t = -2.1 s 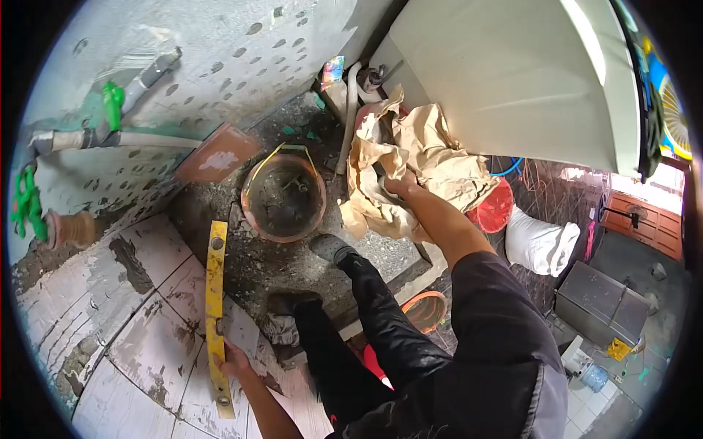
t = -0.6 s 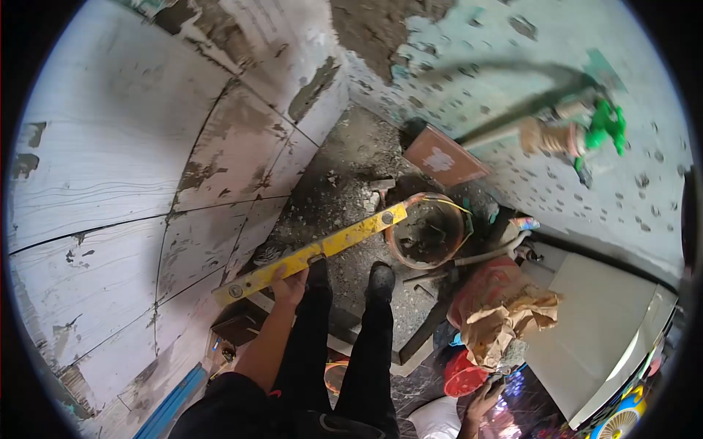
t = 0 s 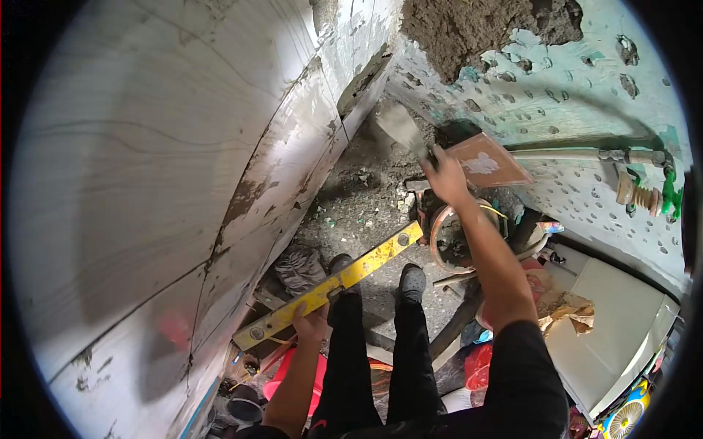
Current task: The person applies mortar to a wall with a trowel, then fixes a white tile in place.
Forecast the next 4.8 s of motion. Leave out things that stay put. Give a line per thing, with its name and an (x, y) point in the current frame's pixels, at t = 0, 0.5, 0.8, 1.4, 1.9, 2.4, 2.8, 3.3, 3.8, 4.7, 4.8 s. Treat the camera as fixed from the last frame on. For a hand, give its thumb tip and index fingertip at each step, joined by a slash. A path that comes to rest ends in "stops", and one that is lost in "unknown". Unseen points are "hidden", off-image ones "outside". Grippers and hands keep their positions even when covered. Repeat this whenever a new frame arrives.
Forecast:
yellow spirit level: (333, 286) (331, 291) (327, 289) (342, 273) (342, 273) (342, 276) (350, 283) (357, 294) (367, 294) (363, 296) (358, 295)
metal trowel with dark handle: (415, 140) (375, 91) (377, 63) (376, 56) (382, 61) (438, 139) (537, 371) hidden hidden hidden (538, 330)
left hand: (302, 303)/(307, 293) (296, 307)/(305, 297) (294, 311)/(301, 298) (309, 299)/(315, 287) (308, 299)/(315, 288) (307, 300)/(314, 289) (307, 303)/(319, 293) (324, 310)/(329, 300) (337, 311)/(341, 303) (332, 311)/(336, 303) (329, 310)/(332, 302)
right hand: (424, 159)/(430, 150) (389, 97)/(398, 100) (376, 60)/(381, 64) (375, 51)/(388, 45) (385, 60)/(396, 56) (447, 170)/(440, 148) (548, 366)/(545, 361) (522, 305)/(524, 307) (511, 291)/(512, 294) (531, 315)/(526, 313) (537, 324)/(532, 320)

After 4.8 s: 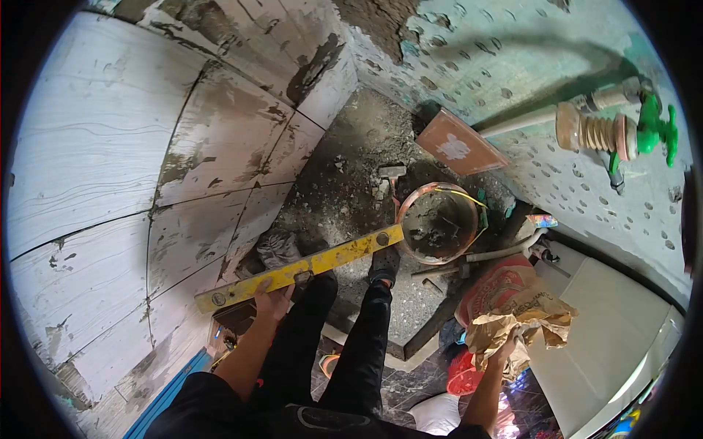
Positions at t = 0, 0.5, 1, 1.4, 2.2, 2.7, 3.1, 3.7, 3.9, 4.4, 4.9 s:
yellow spirit level: (300, 269) (284, 259) (275, 260) (284, 260) (283, 264) (284, 264) (289, 262) (300, 254) (308, 253) (304, 258) (297, 266)
metal trowel with dark handle: (514, 335) (518, 369) (421, 195) (317, 100) (297, 71) (297, 67) (321, 67) (364, 140) (356, 134) (352, 125) (336, 103)
left hand: (269, 278)/(276, 273) (252, 269)/(261, 263) (243, 273)/(252, 266) (253, 280)/(262, 271) (251, 283)/(262, 274) (253, 285)/(262, 276) (257, 282)/(266, 273) (265, 272)/(271, 264) (270, 270)/(276, 262) (273, 274)/(278, 266) (265, 281)/(272, 273)
right hand: (513, 327)/(509, 323) (498, 374)/(495, 374) (410, 216)/(420, 208) (324, 114)/(339, 109) (289, 61)/(302, 67) (293, 51)/(308, 48) (325, 65)/(328, 65) (367, 152)/(377, 143) (359, 144)/(367, 136) (358, 140)/(362, 138) (338, 121)/(347, 117)

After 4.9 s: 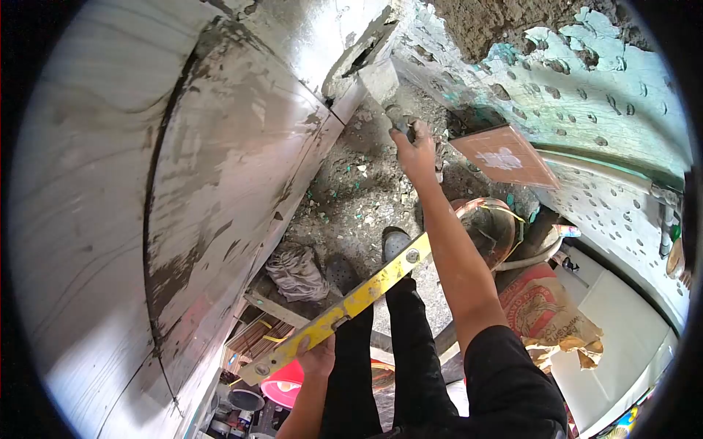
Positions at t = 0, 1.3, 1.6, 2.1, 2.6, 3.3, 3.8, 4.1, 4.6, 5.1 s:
yellow spirit level: (341, 312) (332, 314) (332, 314) (335, 313) (335, 306) (333, 303) (335, 291) (337, 287) (339, 289) (336, 294)
metal trowel with dark handle: (391, 105) (393, 53) (379, 71) (384, 80) (396, 87) (374, 92) (373, 85) (370, 85) (390, 96) (410, 93)
left hand: (305, 337)/(310, 323) (300, 341)/(303, 325) (297, 339)/(303, 324) (297, 339)/(303, 324) (298, 335)/(304, 321) (296, 332)/(302, 316) (301, 320)/(304, 307) (302, 316)/(305, 304) (303, 318)/(308, 306) (303, 322)/(309, 308)
right hand: (397, 132)/(405, 127) (385, 74)/(391, 76) (378, 98)/(380, 93) (385, 100)/(387, 90) (400, 106)/(397, 110) (383, 108)/(376, 109) (379, 111)/(385, 93) (377, 109)/(379, 90) (397, 119)/(400, 102) (421, 111)/(414, 104)

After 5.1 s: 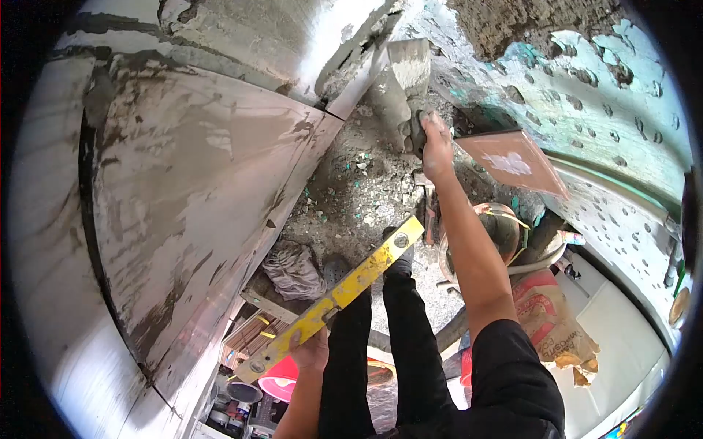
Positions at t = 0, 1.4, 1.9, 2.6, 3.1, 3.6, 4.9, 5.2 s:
yellow spirit level: (331, 303) (273, 325) (266, 312) stops
metal trowel with dark handle: (415, 93) (477, 245) (478, 247) (491, 257) (483, 253) (467, 242) (468, 202) (462, 199)
orange mortar bucket with yellow handle: (489, 239) (489, 239) (489, 239) (478, 242) (475, 239) (453, 224) stops
small sledgehammer with reddish handle: (427, 198) (427, 198) (427, 198) (427, 198) (427, 198) (427, 198) (415, 182) (406, 186)
left hand: (298, 331)/(303, 317) (274, 322)/(274, 317) (268, 319)/(263, 312) (441, 262)/(429, 244) (446, 241)/(440, 236) (422, 232)/(409, 220) (403, 226)/(397, 215) (388, 221)/(379, 203)
right hand: (427, 115)/(419, 105) (478, 261)/(477, 259) (473, 264)/(474, 262) (485, 276)/(495, 272) (477, 272)/(478, 267) (461, 261)/(461, 254) (480, 216)/(481, 200) (475, 210)/(475, 197)

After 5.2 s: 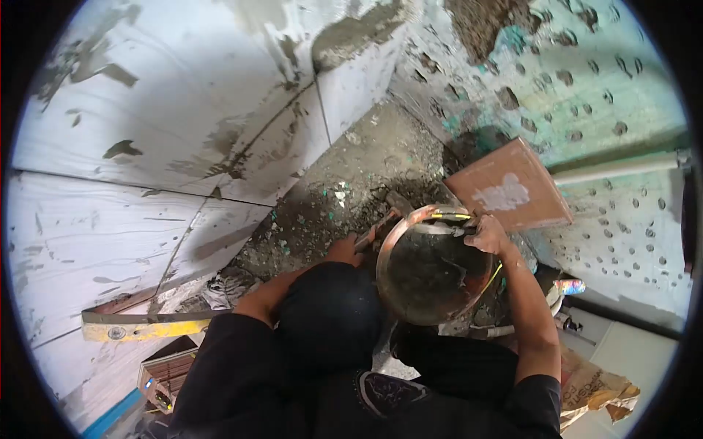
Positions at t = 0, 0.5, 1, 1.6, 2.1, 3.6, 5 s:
metal trowel with dark handle: (453, 229) (449, 217) (444, 236) (425, 233) (438, 242) (426, 40) (402, 36)
orange mortar bucket with yellow handle: (435, 264) (434, 244) stops
small sledgehammer with reddish handle: (388, 217) (348, 230) stops
left hand: (361, 257)/(353, 238) (318, 182)/(308, 163) (339, 117)/(317, 76) (332, 110)/(318, 77) (326, 108)/(314, 79) stops
right hand: (468, 240)/(468, 229) (467, 204)/(463, 191) (455, 246)/(459, 233) (429, 240)/(436, 235) (451, 257)/(452, 247) (431, 60)/(430, 63) (397, 59)/(411, 44)

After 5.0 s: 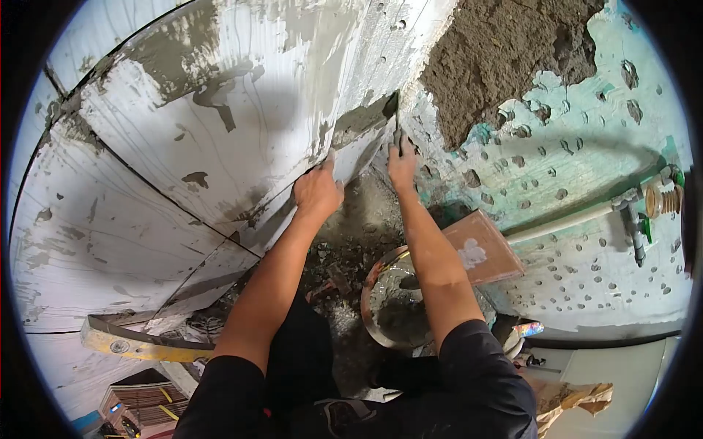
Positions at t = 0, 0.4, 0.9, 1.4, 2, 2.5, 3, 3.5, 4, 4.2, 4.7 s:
metal trowel with dark handle: (398, 126) (403, 135) (406, 124) (380, 138) (393, 130) (402, 134) (411, 129) (378, 138) (363, 165) (360, 167) (381, 165)
left hand: (338, 183)/(326, 154) (339, 182)/(327, 154) (337, 183)/(326, 154) (339, 181)/(328, 151) (337, 182)/(325, 155) (338, 182)/(327, 156) (336, 187)/(326, 154) (338, 194)/(326, 158) (341, 193)/(328, 157) (342, 194)/(328, 158) (349, 242)/(337, 225)
right hand: (392, 146)/(403, 132) (408, 163)/(411, 142) (406, 133)/(402, 140) (392, 151)/(385, 160) (392, 158)/(402, 139) (400, 145)/(398, 154) (413, 142)/(409, 148) (381, 145)/(378, 157) (368, 161)/(361, 166) (362, 159)/(356, 164) (386, 166)/(375, 166)

